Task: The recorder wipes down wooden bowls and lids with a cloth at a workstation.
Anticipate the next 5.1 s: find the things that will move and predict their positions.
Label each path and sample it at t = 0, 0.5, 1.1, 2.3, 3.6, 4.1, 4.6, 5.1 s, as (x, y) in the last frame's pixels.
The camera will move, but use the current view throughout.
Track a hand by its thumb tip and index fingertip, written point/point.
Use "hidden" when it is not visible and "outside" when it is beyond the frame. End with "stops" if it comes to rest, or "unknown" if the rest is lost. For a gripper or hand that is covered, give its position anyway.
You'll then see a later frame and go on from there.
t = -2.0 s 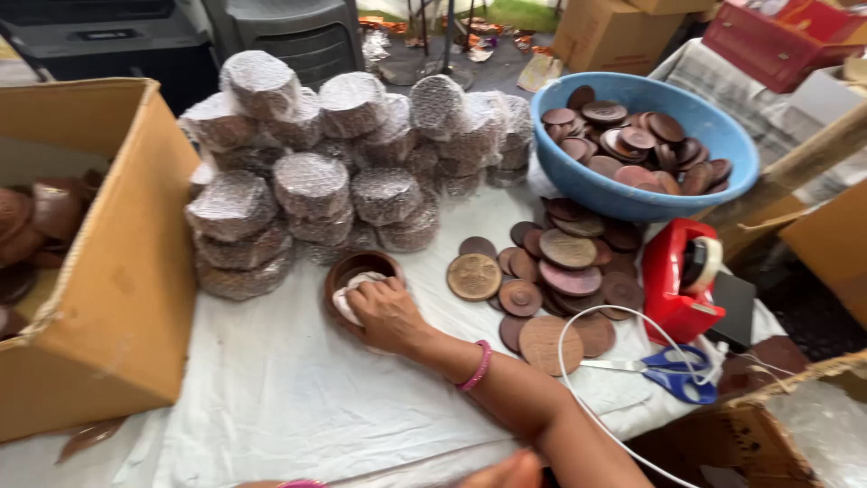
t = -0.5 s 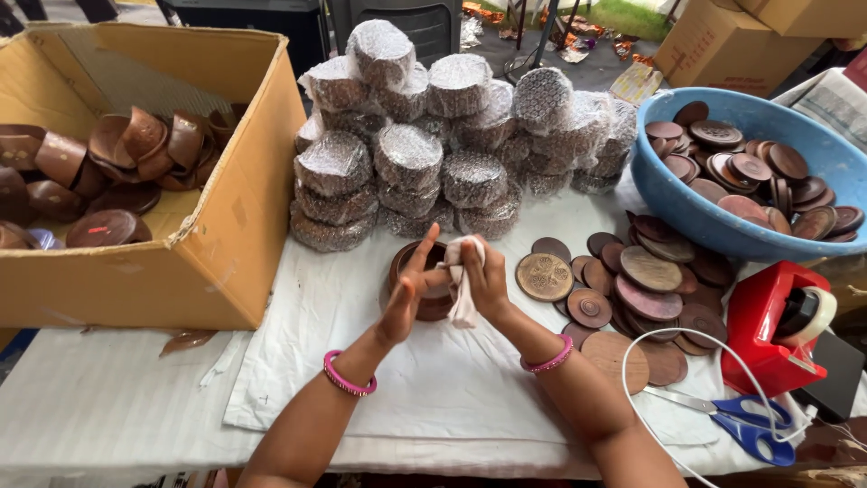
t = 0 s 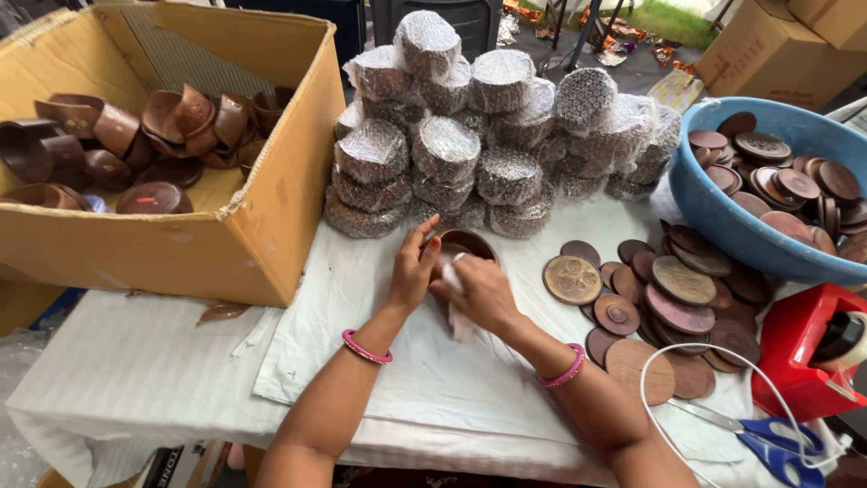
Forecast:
round dark wooden bowl: (461, 266) (447, 252) (447, 252) (472, 249) (464, 250) (459, 262) (455, 269) (459, 270)
small white wiping cloth: (455, 287) (454, 273) (482, 237) (490, 266) (492, 257) (486, 251) (461, 260) (463, 252)
left hand: (439, 241)/(435, 218) (409, 230)/(451, 223) (410, 231)/(433, 223) (473, 292)/(460, 237) (471, 288)/(462, 240) (465, 300)/(463, 237) (472, 310)/(472, 250) (474, 308)/(469, 252)
right hand: (438, 284)/(455, 272) (435, 307)/(446, 243) (480, 244)/(488, 224) (496, 249)/(509, 207) (489, 250)/(501, 232) (479, 260)/(486, 237) (460, 273)/(464, 268) (466, 263)/(469, 253)

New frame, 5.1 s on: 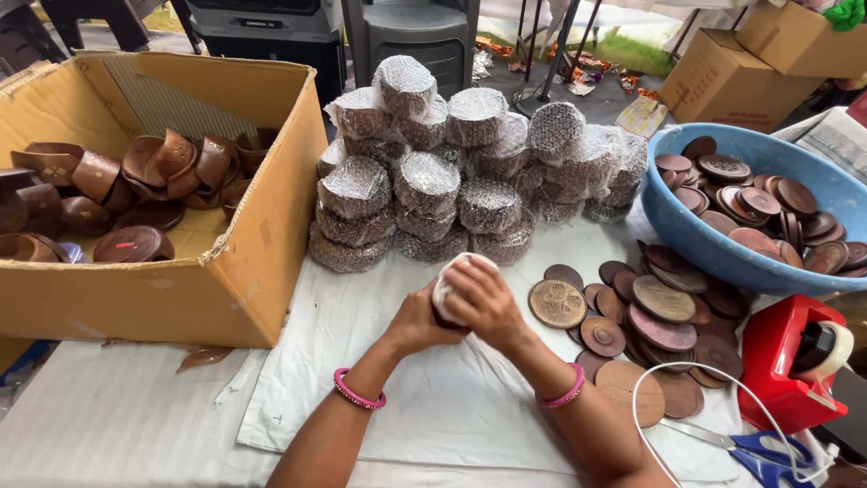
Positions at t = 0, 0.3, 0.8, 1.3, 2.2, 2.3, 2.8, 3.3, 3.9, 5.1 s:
small white wiping cloth: (451, 281) (476, 273) (462, 274) (451, 280) (470, 273) (475, 279) (464, 268) (449, 275) (461, 267) (452, 276)
right hand: (455, 291)/(458, 281) (475, 278)/(476, 255) (465, 286)/(464, 263) (450, 298)/(445, 288) (470, 280)/(471, 256) (474, 278)/(478, 253) (464, 283)/(464, 262) (455, 287)/(453, 268) (463, 287)/(461, 267) (459, 286)/(454, 267)

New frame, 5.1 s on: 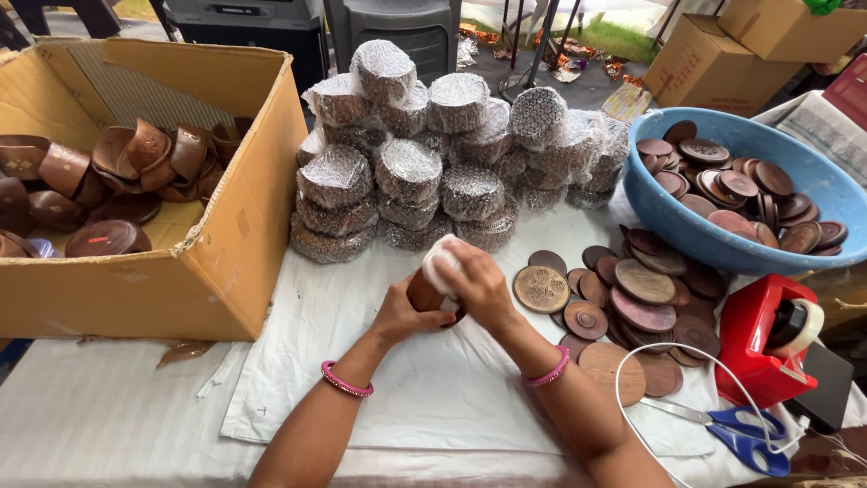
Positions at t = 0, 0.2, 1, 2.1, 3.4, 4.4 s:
round dark wooden bowl: (431, 289) (437, 276) (421, 259) (436, 260) (430, 272) (453, 272)
small white wiping cloth: (439, 262) (459, 261) (432, 248) (449, 254) (437, 279) (434, 289)
left hand: (450, 317)/(444, 270) (449, 306)/(441, 269) (416, 248)/(409, 235) (429, 260)/(415, 229) (413, 261)/(401, 252) (411, 251)/(438, 252)
right hand: (446, 272)/(440, 252) (461, 265)/(460, 237) (434, 250)/(444, 223) (450, 283)/(439, 260) (405, 319)/(438, 281) (423, 312)/(433, 290)

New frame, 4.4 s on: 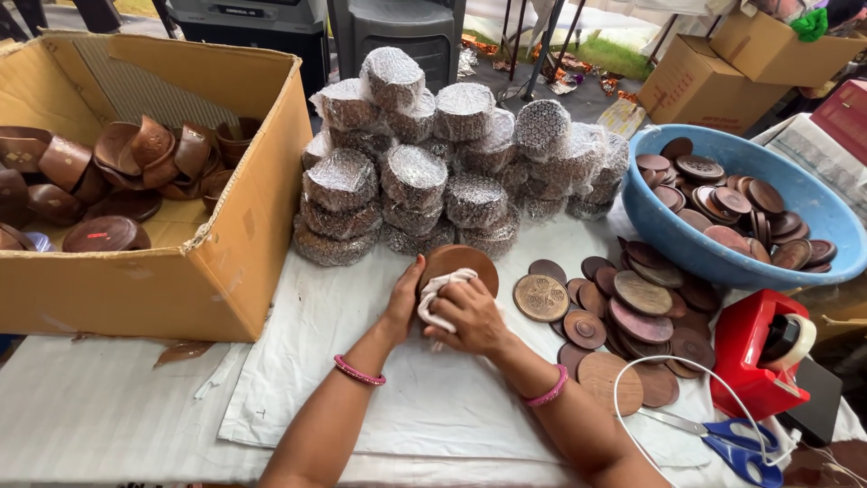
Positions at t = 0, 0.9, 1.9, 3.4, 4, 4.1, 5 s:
small white wiping cloth: (440, 294) (454, 238) (489, 240) (475, 259) (462, 274) (465, 269) (538, 279)
left hand: (417, 256)/(443, 257) (413, 252)/(436, 249) (409, 247)/(431, 248) (411, 252)/(432, 253) (441, 278)/(448, 271) (446, 282)/(436, 276) (474, 311)/(457, 288)
right hand: (428, 317)/(438, 295) (436, 257)/(450, 226) (470, 250)/(495, 217) (471, 253)/(478, 231) (466, 261)/(466, 246) (477, 252)/(472, 245) (533, 308)/(548, 252)

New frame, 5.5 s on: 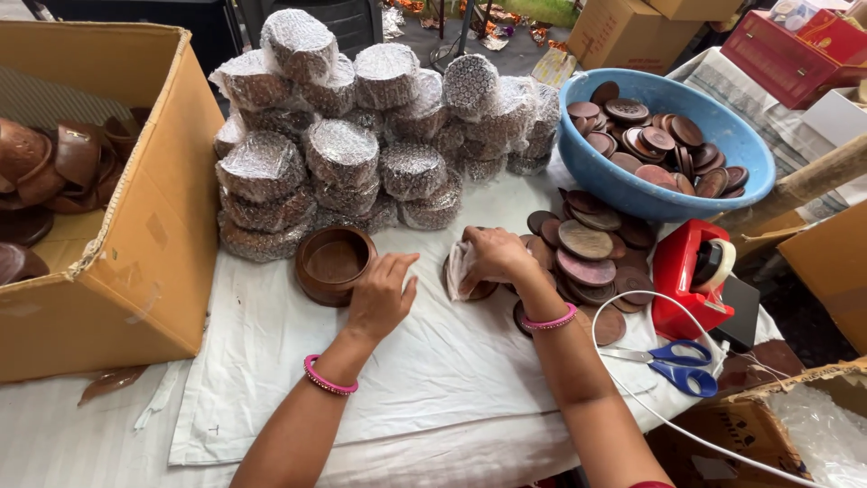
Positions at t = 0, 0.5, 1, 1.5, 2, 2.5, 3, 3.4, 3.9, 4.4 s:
small white wiping cloth: (459, 268) (462, 217) (393, 269) (392, 260) (398, 277) (399, 264) (408, 248) (411, 247) (412, 247) (421, 224)
light carved wooden lid: (474, 278) (423, 264) (407, 256) (402, 247) (411, 257) (411, 249) (402, 262) (402, 265) (407, 246) (412, 261)
left hand: (409, 278)/(411, 252) (403, 266)/(419, 256) (372, 254)/(401, 255) (362, 250)/(397, 248) (370, 247)/(403, 245) (376, 234)/(409, 243) (380, 253)/(405, 250) (382, 250)/(406, 248) (383, 244)/(409, 233) (383, 243)/(412, 234)
right hand: (466, 296)/(467, 239) (446, 210)/(448, 204) (399, 278)/(400, 257) (403, 286)/(399, 271) (400, 290)/(401, 276) (404, 274)/(406, 259) (402, 268)/(402, 255) (413, 269)/(408, 255) (416, 265)/(412, 247) (415, 254)/(413, 220)

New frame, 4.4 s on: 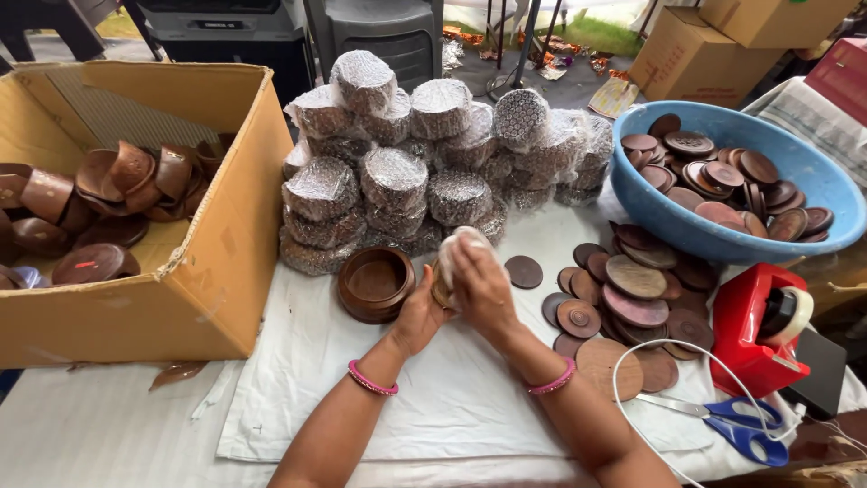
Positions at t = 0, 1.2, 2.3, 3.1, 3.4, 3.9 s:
small white wiping cloth: (459, 251) (461, 273) (472, 282) (471, 267) (463, 267) (476, 254)
left hand: (422, 267)/(451, 259) (424, 270)/(441, 251) (413, 270)/(441, 261) (417, 276)/(439, 264) (412, 283)/(424, 269) (419, 273)/(445, 265)
right hand: (452, 280)/(452, 247) (445, 300)/(440, 280) (455, 305)/(454, 300) (453, 293)/(447, 276) (454, 291)/(453, 271) (466, 276)/(468, 247)

